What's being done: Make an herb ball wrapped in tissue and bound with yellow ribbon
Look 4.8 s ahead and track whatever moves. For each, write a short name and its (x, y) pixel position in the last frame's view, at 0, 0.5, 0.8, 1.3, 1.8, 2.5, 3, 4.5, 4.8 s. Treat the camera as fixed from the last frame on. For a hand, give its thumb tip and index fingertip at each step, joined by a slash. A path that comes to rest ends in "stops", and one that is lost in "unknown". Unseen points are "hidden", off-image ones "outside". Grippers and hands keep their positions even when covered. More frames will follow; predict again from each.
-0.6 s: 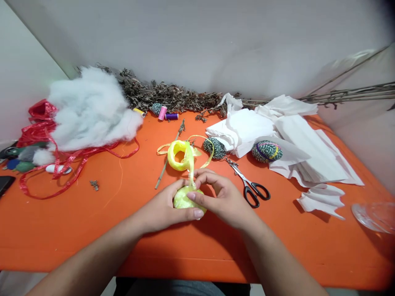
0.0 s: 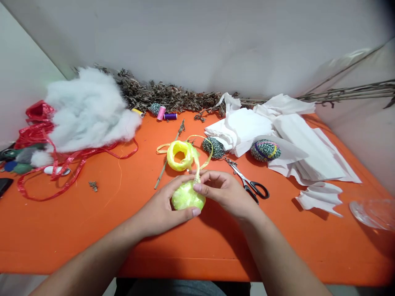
ball wrapped in yellow ribbon: (188, 198) (195, 209) (195, 205) (195, 203) (197, 207) (192, 195) (188, 195) (186, 197) (185, 198)
left hand: (200, 209)/(196, 177) (204, 231)/(197, 171) (201, 225)/(192, 166) (200, 223)/(190, 164) (200, 228)/(193, 168) (200, 212)/(191, 168) (201, 206)/(200, 190) (200, 205)/(197, 185) (200, 207)/(198, 186)
right hand: (194, 190)/(199, 190) (198, 193)/(199, 189) (198, 191)/(205, 188) (199, 188)/(207, 182) (201, 185)/(205, 180) (197, 182)/(204, 180) (192, 194)/(198, 189) (193, 183)/(200, 179) (190, 185)/(189, 179)

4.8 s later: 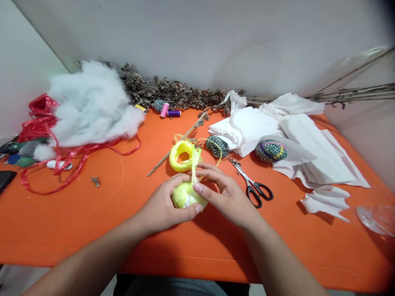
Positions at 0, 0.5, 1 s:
right hand: (194, 184)/(193, 178) (200, 183)/(204, 183) (204, 179)/(209, 185)

